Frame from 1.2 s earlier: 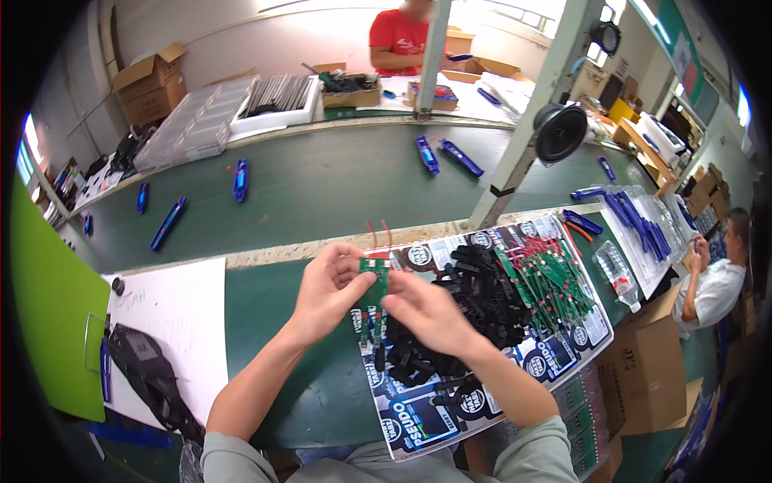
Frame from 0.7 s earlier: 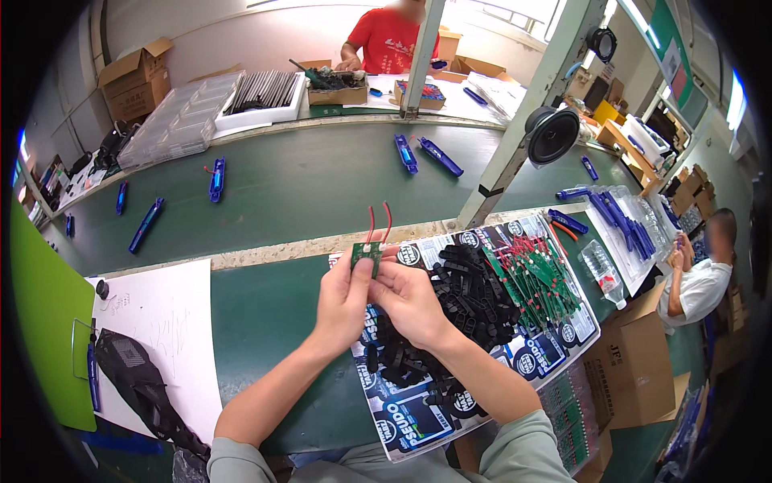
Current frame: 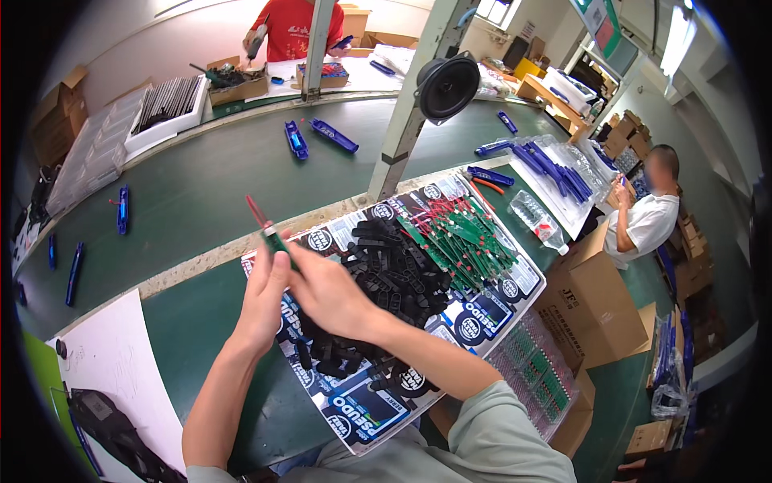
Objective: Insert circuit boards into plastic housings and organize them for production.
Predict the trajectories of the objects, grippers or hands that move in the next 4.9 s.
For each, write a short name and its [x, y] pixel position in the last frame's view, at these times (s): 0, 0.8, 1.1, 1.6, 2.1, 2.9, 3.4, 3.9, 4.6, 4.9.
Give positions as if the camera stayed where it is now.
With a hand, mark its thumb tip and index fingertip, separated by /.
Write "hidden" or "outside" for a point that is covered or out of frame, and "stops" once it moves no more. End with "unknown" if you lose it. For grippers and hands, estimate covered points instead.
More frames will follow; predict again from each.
blue plastic housing: [335, 135] [335, 135] [335, 135] [318, 131] [333, 144] [226, 281] [249, 294] [282, 293] [257, 289] [244, 298]
black plastic insert: hidden hidden hidden hidden [367, 260] [281, 292] [299, 287] [293, 300] [290, 286] [282, 284]
green circuit board with red wires: hidden hidden hidden hidden hidden hidden hidden [463, 224] [368, 261] [265, 305]
left hand: [276, 248]/[283, 226] [281, 266]/[290, 259] [291, 232]/[295, 227] [314, 147]/[305, 141] [308, 162]/[310, 147] [280, 301]/[278, 272] [286, 304]/[284, 286] [289, 312]/[292, 296] [286, 301]/[288, 285] [265, 288]/[282, 274]
right hand: [293, 271]/[287, 244] [392, 267]/[394, 246] [351, 293]/[350, 284] [365, 276]/[355, 258] [367, 264]/[370, 249] [297, 277]/[297, 267] [299, 282]/[305, 241] [469, 227]/[470, 217] [402, 252]/[401, 229] [298, 292]/[291, 265]

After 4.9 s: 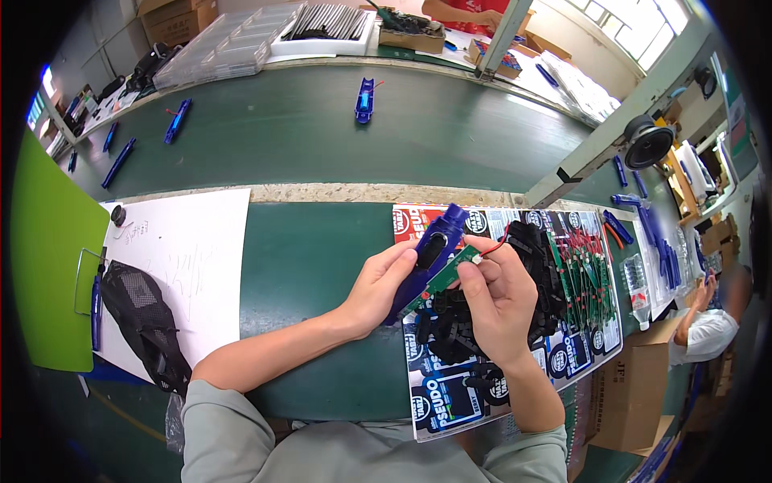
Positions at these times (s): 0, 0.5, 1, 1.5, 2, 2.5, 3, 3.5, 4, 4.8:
blue plastic housing: [426, 261] [426, 259] [430, 258] [425, 223] [363, 118] [348, 113] [325, 130] stops
green circuit board with red wires: [444, 277] [427, 278] [427, 264] [419, 222] [358, 116] [339, 111] [325, 123] [311, 136] stops
panel of joined green circuit boards: hidden hidden hidden hidden [569, 419] [559, 419] [562, 417] [608, 414] [528, 275] [432, 261]
left hand: [414, 250]/[431, 241] [410, 250]/[431, 243] [418, 259]/[435, 243] [414, 232]/[419, 213] [354, 115]/[360, 103] [345, 105]/[350, 95] [343, 126]/[348, 119] [442, 189]/[450, 188] [546, 268]/[550, 270] [439, 244]/[449, 236]
right hand: [460, 270]/[465, 241] [440, 270]/[448, 247] [444, 255]/[461, 227] [505, 280]/[535, 245] [563, 434]/[568, 435] [548, 429]/[549, 435] [551, 421]/[552, 430] [602, 433]/[598, 435] [565, 316]/[563, 310] [507, 266]/[504, 244]

